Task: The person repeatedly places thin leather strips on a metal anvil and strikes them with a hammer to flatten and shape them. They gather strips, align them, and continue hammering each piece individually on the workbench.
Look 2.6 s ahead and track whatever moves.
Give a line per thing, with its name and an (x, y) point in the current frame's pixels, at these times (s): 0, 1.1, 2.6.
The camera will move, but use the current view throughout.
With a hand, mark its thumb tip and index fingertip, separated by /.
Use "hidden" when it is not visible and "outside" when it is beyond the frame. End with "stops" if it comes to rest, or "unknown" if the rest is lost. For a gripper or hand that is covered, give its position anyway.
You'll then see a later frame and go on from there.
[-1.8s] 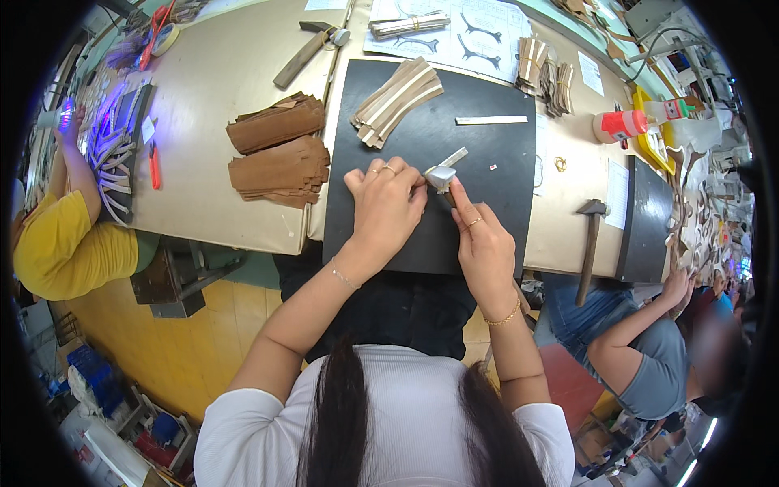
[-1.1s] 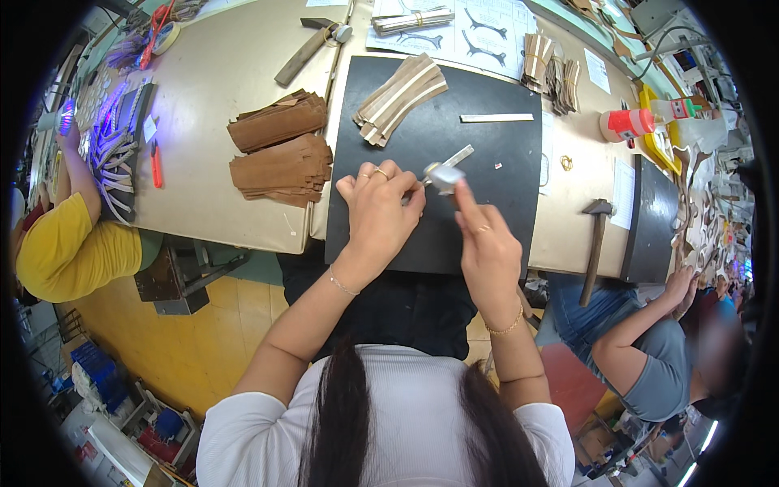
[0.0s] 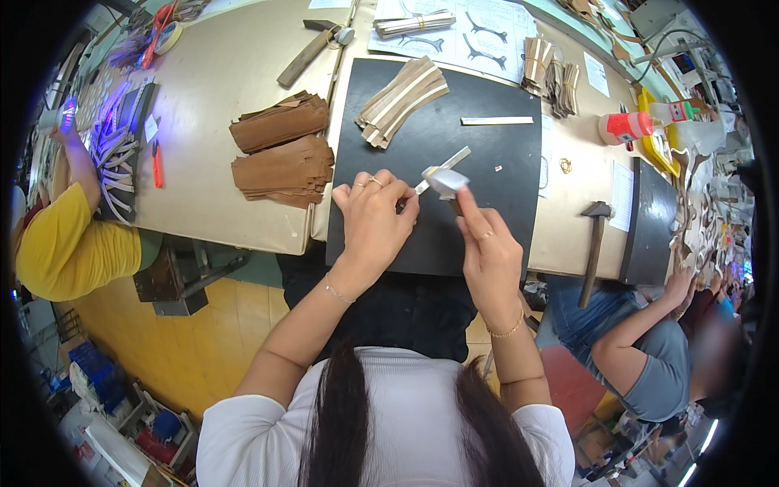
silver-headed hammer with wooden handle: (450, 189) (426, 201) (432, 201)
left hand: (412, 199)/(407, 199) (403, 207)/(397, 206) (400, 208)/(390, 196)
right hand: (456, 222)/(454, 184) (444, 231)/(432, 195) (449, 232)/(441, 195)

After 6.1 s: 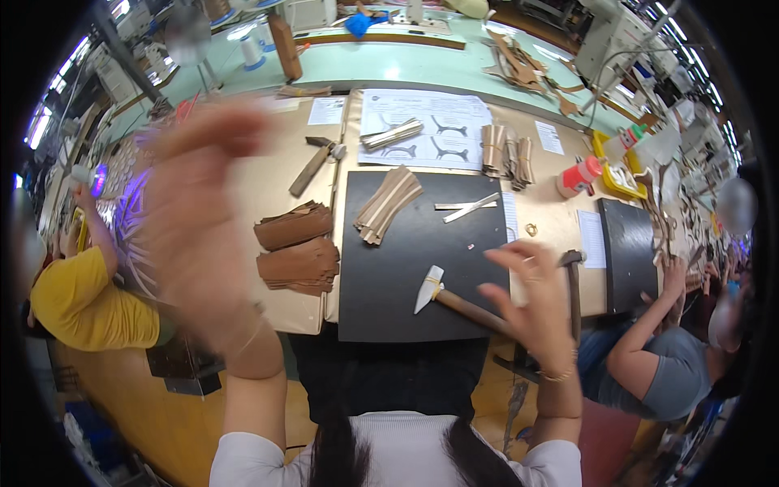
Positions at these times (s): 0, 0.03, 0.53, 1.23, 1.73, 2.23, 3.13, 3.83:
silver-headed hammer with wooden handle: (453, 301) (453, 301) (442, 295) (463, 278) (447, 278) (468, 274) (465, 274) (455, 267)
thin beige leather strip: hidden hidden hidden (394, 274) (418, 282) (437, 277) stops
right hand: (493, 291)/(510, 254) (472, 293)/(483, 259) (437, 304)/(446, 283) (462, 291)/(466, 278) (452, 290)/(452, 269) (472, 288)/(472, 268) (469, 288)/(469, 262) (462, 282)/(462, 254)

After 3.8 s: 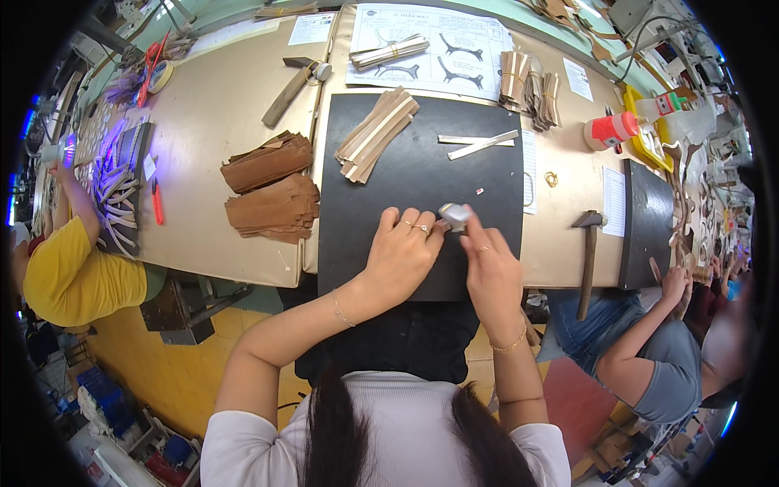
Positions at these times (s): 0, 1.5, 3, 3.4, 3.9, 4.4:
silver-headed hammer with wooden handle: (458, 220) (462, 226) (455, 226) (471, 211) (465, 213) (457, 211)
left hand: (433, 242)/(439, 225) (436, 226)/(432, 226) (431, 230)/(426, 233) (438, 221)/(433, 223) stops
right hand: (465, 238)/(468, 204) (466, 244)/(470, 212) (463, 242)/(466, 207) (477, 229)/(483, 193) (469, 229)/(474, 202) (464, 230)/(467, 194)

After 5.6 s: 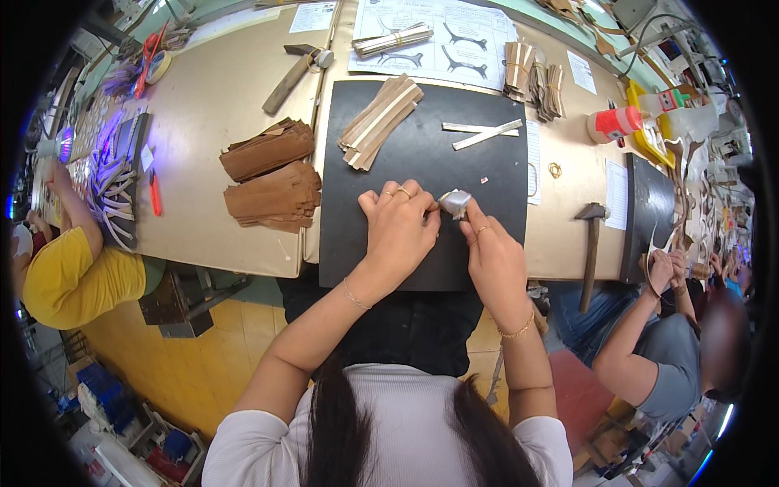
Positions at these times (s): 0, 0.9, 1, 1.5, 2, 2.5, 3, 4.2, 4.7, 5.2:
silver-headed hammer with wooden handle: (458, 207) (452, 212) (459, 201) (452, 211) (448, 211) (463, 202) (472, 202) (458, 202) (437, 215) (431, 217)
left hand: (432, 212)/(430, 211) (428, 215)/(423, 217) (428, 215)/(423, 217) (422, 223)/(417, 218) (422, 221)/(417, 223) (431, 211)/(426, 209) (423, 215)/(419, 214) (418, 220)/(413, 223) (414, 224)/(409, 222) (412, 224)/(406, 227)
right hand: (468, 224)/(470, 187) (461, 228)/(462, 190) (468, 223)/(469, 184) (457, 228)/(459, 196) (457, 231)/(457, 194) (464, 220)/(470, 185) (461, 224)/(467, 185) (451, 225)/(451, 185) (444, 232)/(443, 198) (442, 236)/(439, 196)

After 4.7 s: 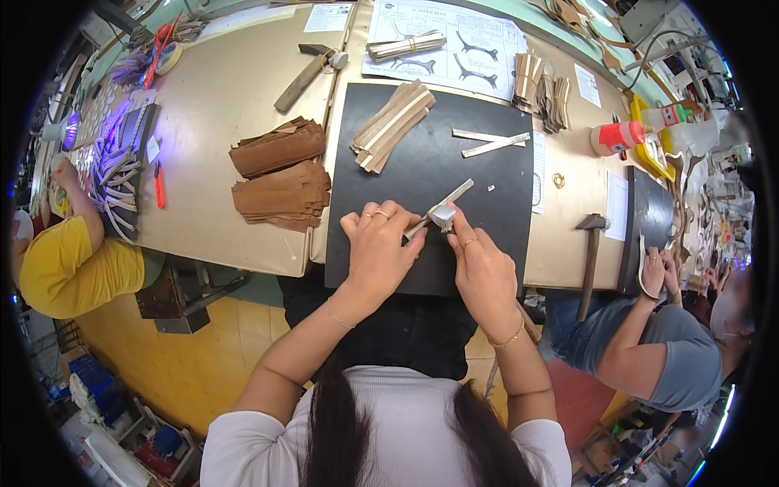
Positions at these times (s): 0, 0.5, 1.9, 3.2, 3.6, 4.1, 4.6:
silver-headed hammer with wooden handle: (444, 220) (438, 221) (437, 228) (420, 243) (493, 253) (474, 257) (461, 256)
thin beige leather strip: (432, 213) (445, 203) (439, 207) (439, 207) (459, 188) (501, 129) (501, 129)
left hand: (421, 228)/(415, 226) (419, 228)/(412, 231) (407, 240)/(402, 238) (400, 245)/(394, 232) (437, 203)/(435, 193) (398, 126)/(394, 109) (408, 137)/(398, 133)
right hand: (450, 237)/(451, 204) (448, 240)/(447, 202) (443, 247)/(443, 209) (431, 261)/(427, 221) (489, 268)/(492, 236) (475, 271)/(478, 241) (464, 270)/(466, 239)

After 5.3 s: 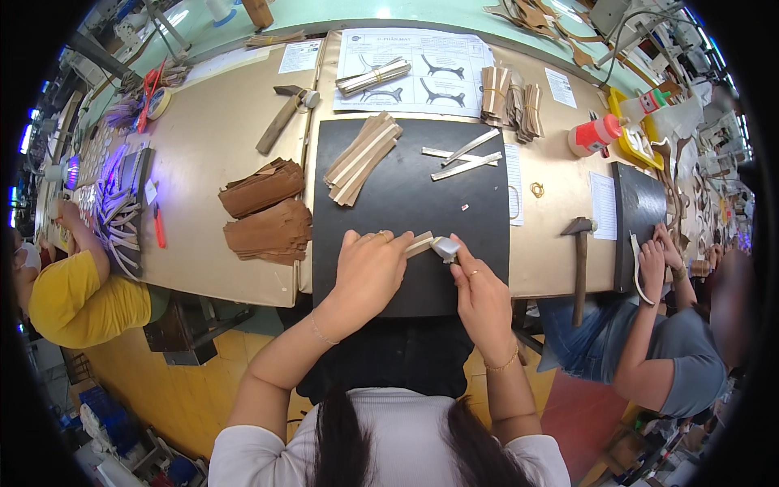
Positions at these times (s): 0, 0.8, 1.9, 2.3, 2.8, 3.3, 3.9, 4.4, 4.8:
thin beige leather strip: (413, 247) (426, 243) (425, 246) (429, 241) stops
left hand: (402, 256)/(411, 236) (413, 252)/(424, 239) (414, 254)/(424, 242) (426, 250)/(422, 242) (428, 253)/(422, 242) (427, 247)/(420, 244) stops

